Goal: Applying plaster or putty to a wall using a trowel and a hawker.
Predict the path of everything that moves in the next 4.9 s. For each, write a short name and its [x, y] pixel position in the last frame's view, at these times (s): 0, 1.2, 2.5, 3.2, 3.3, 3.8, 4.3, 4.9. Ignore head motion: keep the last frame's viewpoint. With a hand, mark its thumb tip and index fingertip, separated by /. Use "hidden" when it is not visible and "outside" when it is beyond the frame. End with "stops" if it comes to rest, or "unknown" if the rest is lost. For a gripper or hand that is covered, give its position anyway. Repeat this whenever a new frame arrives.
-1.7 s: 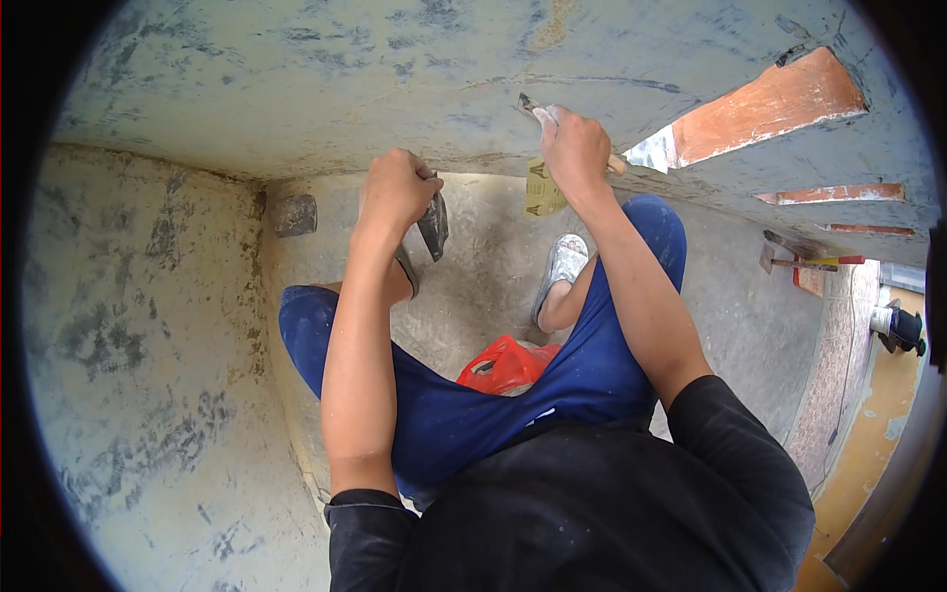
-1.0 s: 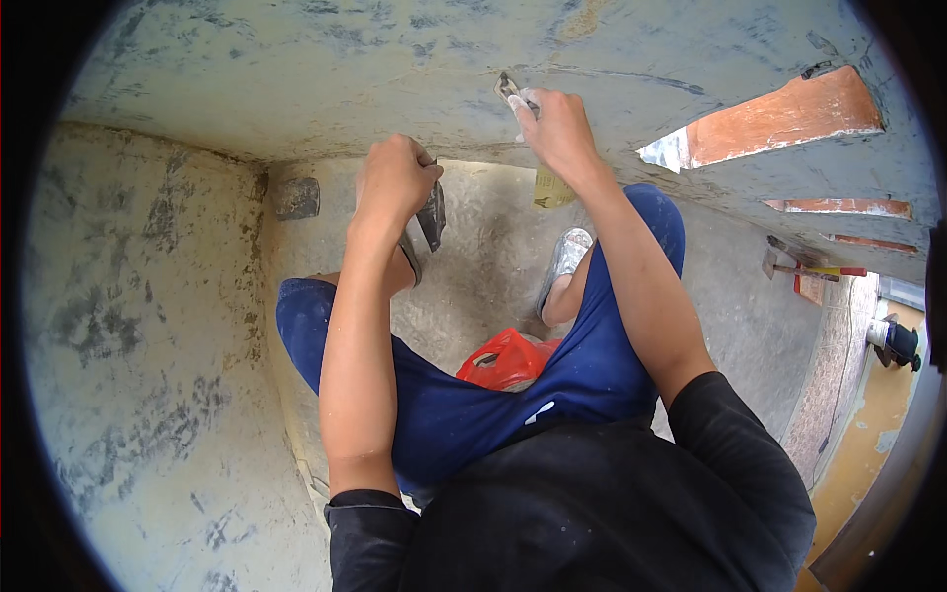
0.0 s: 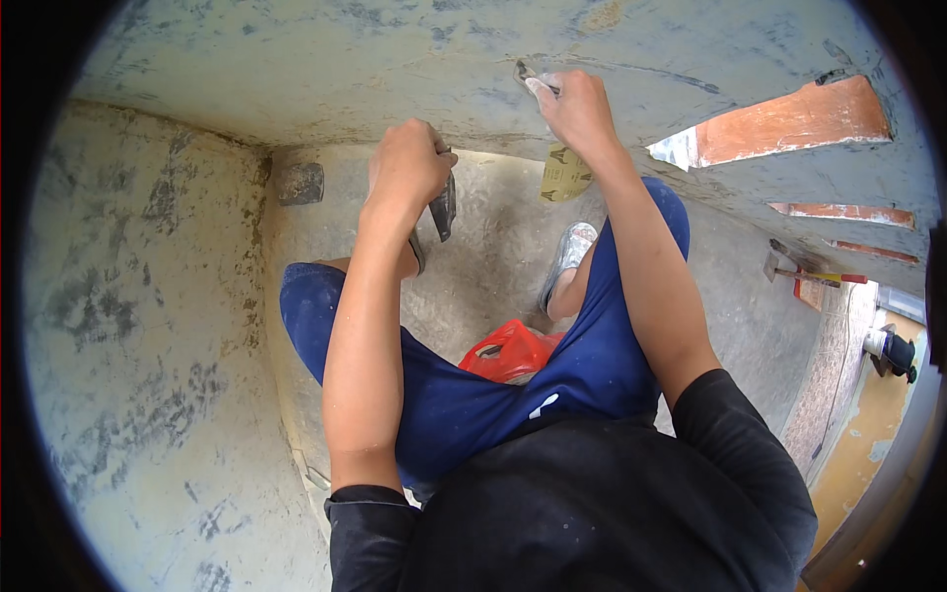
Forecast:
narrow putty knife with wooden handle: [537, 81] [510, 79] [499, 115] [499, 112] [499, 110] [495, 110] [495, 111] [485, 111]
wide dark scraper blade: [444, 201] [445, 200] [388, 198] [394, 201] [394, 200] [402, 197] [402, 202] [397, 205]
left hand: [448, 162]/[439, 156] [452, 161]/[444, 156] [383, 157]/[378, 153] [390, 156]/[385, 151] [391, 154]/[386, 149] [402, 154]/[394, 149] [401, 157]/[391, 152] [395, 160]/[388, 158]
right hand: [540, 87]/[542, 89] [517, 92]/[521, 95] [499, 126]/[496, 111] [493, 121]/[494, 111] [496, 120]/[495, 109] [496, 123]/[491, 111] stops

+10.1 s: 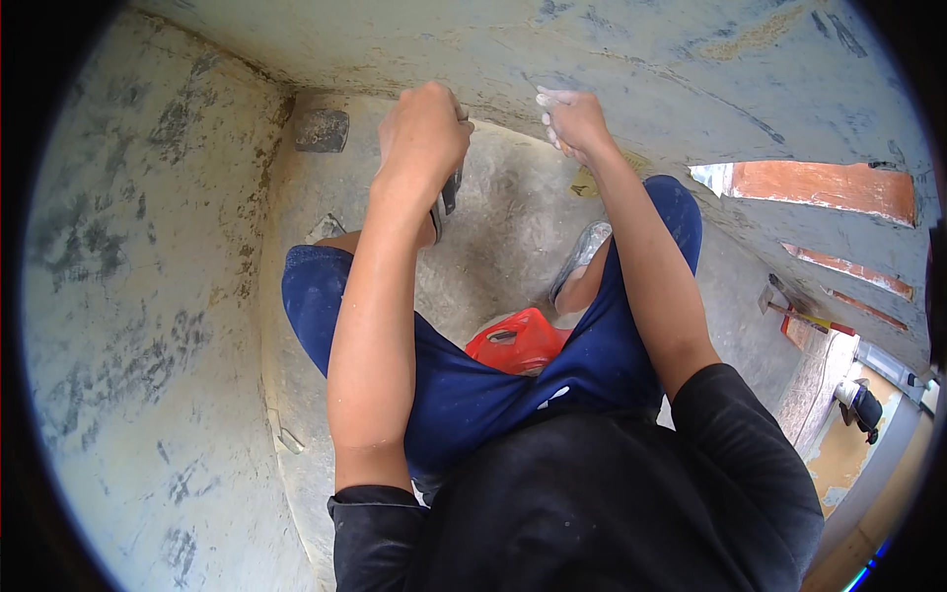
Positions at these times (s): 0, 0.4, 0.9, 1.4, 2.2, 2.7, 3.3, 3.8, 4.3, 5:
narrow putty knife with wooden handle: [540, 90] [539, 88] [552, 91] [548, 90] [547, 93] [588, 128] [594, 139] [593, 139] [586, 146] [581, 147]
wide dark scraper blade: [453, 179] [452, 180] [456, 184] [457, 184] [486, 153] [515, 83] stops
left hand: [464, 129]/[454, 122] [464, 129]/[455, 121] [470, 128]/[460, 122] [471, 130]/[462, 124] [479, 113]/[470, 110] [526, 80]/[501, 72] [541, 100]/[521, 91] [539, 87]/[537, 90] [540, 92]/[540, 93] [533, 93]/[535, 95]
right hand: [544, 104]/[539, 96] [547, 101]/[542, 92] [555, 99]/[550, 90] [555, 100]/[548, 91] [552, 105]/[547, 94] [594, 147]/[593, 132] [597, 151]/[595, 136] [596, 149]/[593, 133] [594, 163]/[587, 148] [592, 163]/[584, 150]

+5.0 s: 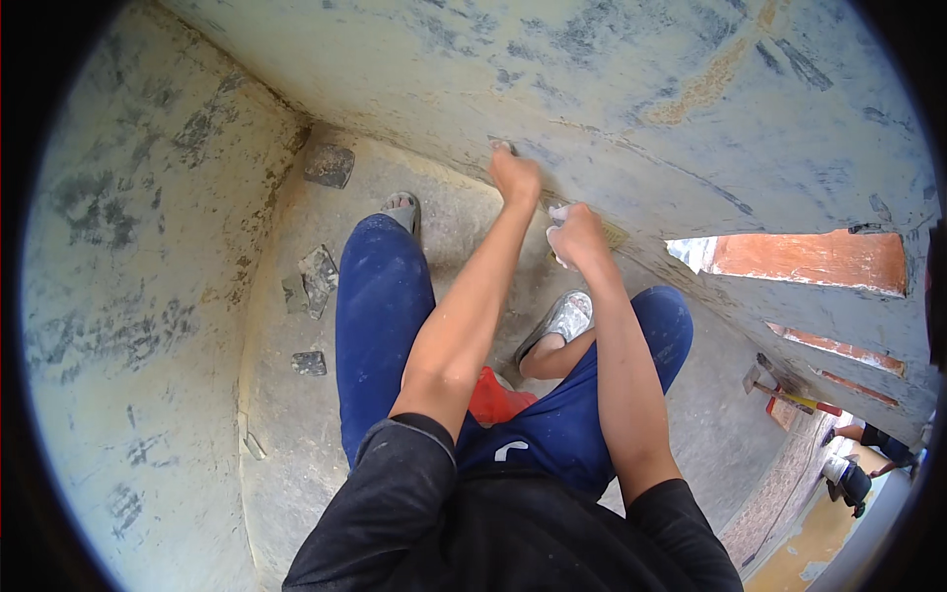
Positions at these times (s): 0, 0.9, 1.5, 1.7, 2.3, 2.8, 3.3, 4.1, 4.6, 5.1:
wide dark scraper blade: [505, 147] [502, 156] [500, 149] [493, 150] [502, 153] [509, 150] [517, 146] [516, 146] [446, 162] [444, 166]
left hand: [515, 156]/[518, 158] [501, 140]/[495, 140] [502, 141]/[503, 136] [493, 147]/[496, 146] [507, 149]/[507, 153] [511, 150]/[516, 159] [517, 150]/[519, 156] [510, 133]/[507, 132] [432, 137]/[429, 143] [439, 155]/[439, 149]
right hand: [562, 229]/[559, 216] [557, 232]/[558, 227] [552, 232]/[548, 227] [546, 234]/[543, 229] [552, 238]/[548, 232] [555, 244]/[552, 235] [559, 236]/[557, 223] [566, 232]/[565, 221] [566, 237]/[561, 231] [569, 244]/[569, 229]

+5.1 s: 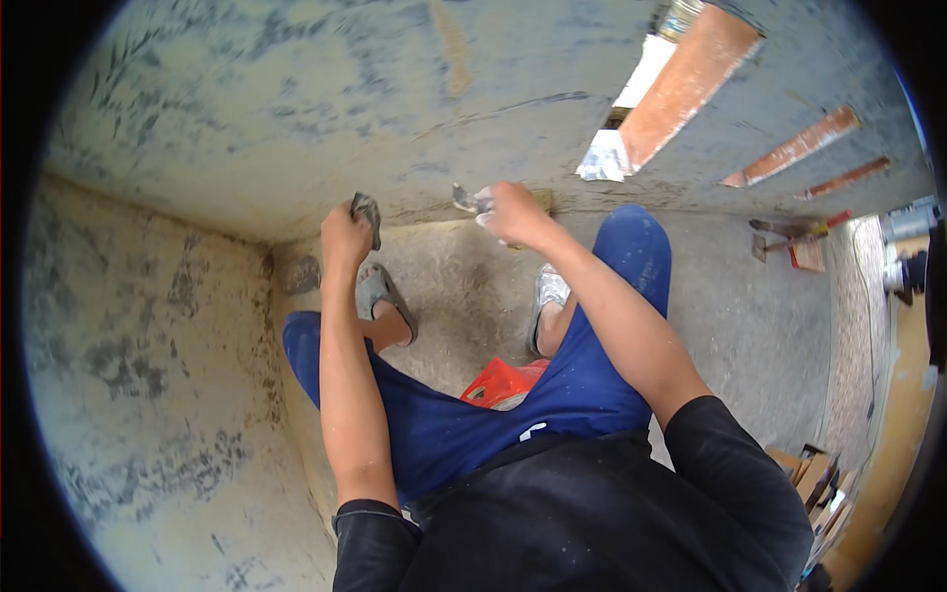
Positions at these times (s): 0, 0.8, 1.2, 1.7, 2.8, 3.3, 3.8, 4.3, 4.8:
narrow putty knife with wooden handle: [472, 201] [442, 193] [454, 199] stops
wide dark scraper blade: [367, 219] [344, 207] [344, 222] [352, 223] [352, 229] [362, 233] [361, 235] [363, 232] [364, 228]
left hand: [357, 213]/[358, 210] [340, 213]/[339, 210] [336, 231]/[335, 228] [337, 249]/[345, 239] [338, 254]/[342, 244] [340, 253]/[351, 243] [340, 257]/[351, 246] [342, 255]/[353, 244] [345, 249]/[352, 240]
right hand: [488, 220]/[484, 211] [443, 202]/[438, 191] [453, 212]/[454, 206] [452, 201]/[458, 193] [456, 206]/[464, 202] [454, 208]/[457, 201] stops

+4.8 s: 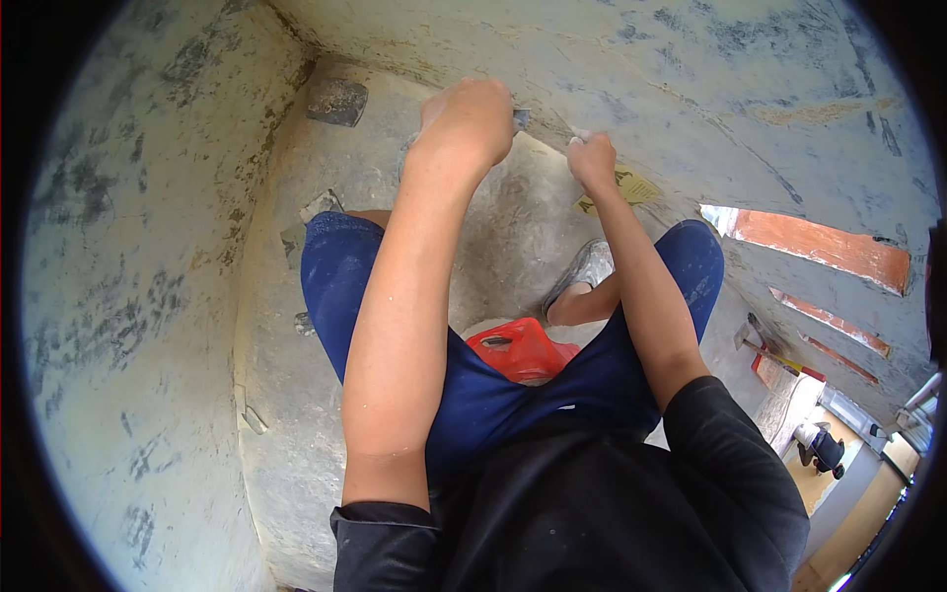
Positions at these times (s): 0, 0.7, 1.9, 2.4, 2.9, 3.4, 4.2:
narrow putty knife with wooden handle: [574, 132] [571, 134] [584, 125] [569, 111] stops
wide dark scraper blade: [521, 118] [520, 123] [517, 124] [515, 125] [510, 129] [509, 123] [497, 60]
left hand: [482, 126]/[488, 117] [484, 128]/[489, 121] [486, 127]/[487, 120] [478, 130]/[482, 121] [479, 133]/[482, 126] [476, 127]/[480, 120] [486, 85]/[470, 90]
right hand: [574, 141]/[574, 132] [572, 140]/[570, 129] [589, 144]/[582, 125] [573, 130]/[565, 113] stops

